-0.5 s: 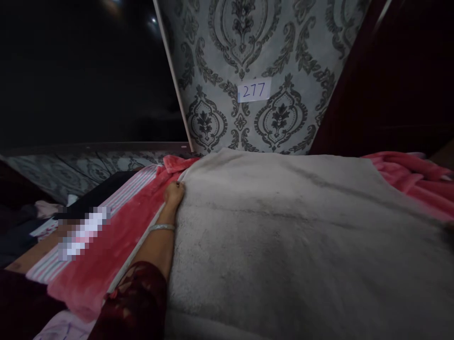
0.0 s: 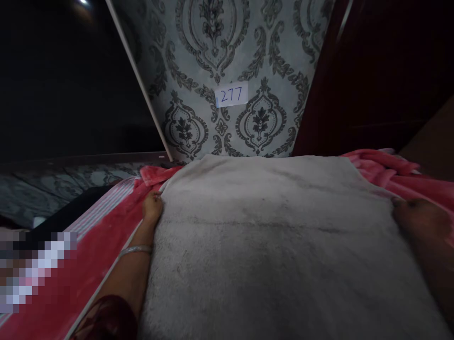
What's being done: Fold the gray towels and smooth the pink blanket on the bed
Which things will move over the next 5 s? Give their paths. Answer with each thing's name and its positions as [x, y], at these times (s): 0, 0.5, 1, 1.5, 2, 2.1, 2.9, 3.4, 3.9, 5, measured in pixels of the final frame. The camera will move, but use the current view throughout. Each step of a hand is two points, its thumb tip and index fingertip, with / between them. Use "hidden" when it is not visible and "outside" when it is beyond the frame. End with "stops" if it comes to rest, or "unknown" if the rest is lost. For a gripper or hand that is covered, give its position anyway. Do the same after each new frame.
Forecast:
gray plush towel: [270, 236] [265, 232] [268, 234] [260, 237] stops
left hand: [158, 198]/[161, 195] [166, 195]/[169, 190] [166, 194]/[166, 187] [230, 225]/[231, 206] [187, 206]/[182, 196] [209, 206]/[206, 196] unknown

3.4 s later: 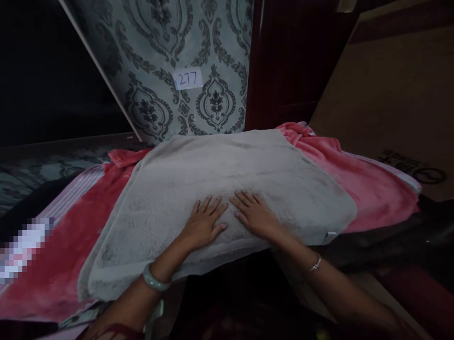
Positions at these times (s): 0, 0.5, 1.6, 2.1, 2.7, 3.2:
gray plush towel: [220, 187] [220, 187] [220, 187] [220, 187] [210, 176] [211, 175]
left hand: [228, 227]/[229, 206] [135, 234]/[134, 219] [147, 228]/[143, 215] [182, 184]/[181, 176] [151, 173]/[151, 169] [150, 156]/[149, 156]
right hand: [235, 214]/[229, 199] [330, 200]/[328, 189] [228, 228]/[220, 214] [204, 194]/[199, 184] [204, 198]/[200, 187] [206, 198]/[199, 187]

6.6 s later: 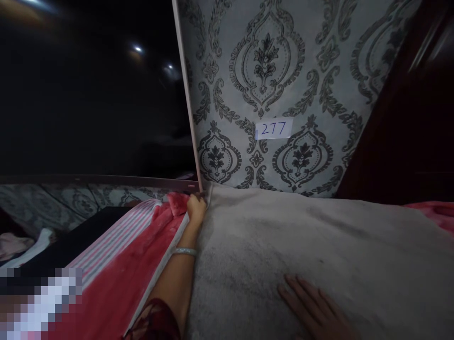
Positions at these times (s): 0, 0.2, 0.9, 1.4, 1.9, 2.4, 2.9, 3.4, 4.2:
gray plush towel: [294, 264] [298, 276] stops
left hand: [201, 199]/[202, 197] [225, 208]/[225, 206] [234, 217]/[230, 210] [265, 262]/[261, 240] [280, 251]/[264, 237] [332, 268]/[323, 246] [332, 269]/[323, 247] [334, 273]/[324, 248] [339, 275]/[325, 249]
right hand: [295, 333]/[278, 292] [295, 334]/[277, 292] [291, 325]/[277, 281] [310, 310]/[298, 271] outside [383, 247]/[363, 230] [373, 224]/[363, 209] [384, 209]/[376, 199] [384, 219]/[377, 210]

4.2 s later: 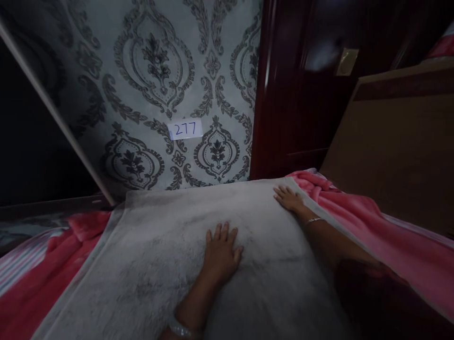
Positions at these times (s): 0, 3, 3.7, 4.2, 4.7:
gray plush towel: [216, 263] [236, 279] [232, 275] [235, 279] [231, 269]
left hand: [241, 248]/[236, 231] [57, 308]/[68, 284] [56, 329]/[68, 301] [81, 315]/[93, 287] [107, 300]/[116, 288]
right hand: [274, 195]/[272, 189] [382, 250]/[372, 237] [376, 250]/[369, 238] [359, 260]/[353, 240] [321, 270]/[308, 252]

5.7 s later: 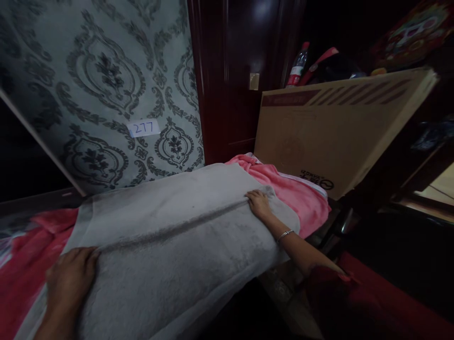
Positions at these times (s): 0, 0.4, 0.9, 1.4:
gray plush towel: [195, 225] [198, 224] [193, 229] [195, 234]
left hand: [98, 251]/[101, 257] [97, 254]/[101, 256] [88, 262]/[90, 261] [77, 267]/[83, 265]
right hand: [250, 200]/[244, 196] [265, 194]/[259, 192] [262, 199]/[257, 197] [261, 202]/[257, 201]

